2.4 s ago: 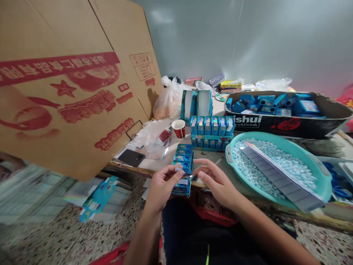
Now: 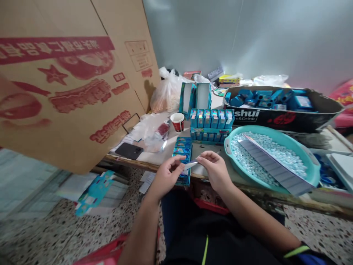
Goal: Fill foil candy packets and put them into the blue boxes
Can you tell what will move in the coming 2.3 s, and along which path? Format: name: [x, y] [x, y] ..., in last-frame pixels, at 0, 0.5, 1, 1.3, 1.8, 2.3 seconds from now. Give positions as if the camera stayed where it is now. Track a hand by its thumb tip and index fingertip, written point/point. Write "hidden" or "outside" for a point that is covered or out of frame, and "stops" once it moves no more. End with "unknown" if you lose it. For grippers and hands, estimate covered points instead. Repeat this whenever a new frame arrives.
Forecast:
small shiny sticker label: [190, 166] [185, 164] [185, 163] [186, 162] [182, 160] [182, 160]
translucent sticker backing strip: hidden [214, 155] [214, 156] [217, 154] [211, 158] [229, 154]
left hand: [185, 164]/[186, 158] [182, 162]/[184, 155] [182, 163]/[181, 153] [180, 161]/[180, 154] [175, 155]/[171, 149] [220, 163]/[220, 159]
right hand: [198, 157]/[202, 155] [193, 162]/[200, 165] [192, 163]/[199, 168] [192, 162]/[200, 167] [193, 170]/[199, 174] [287, 177]/[281, 173]

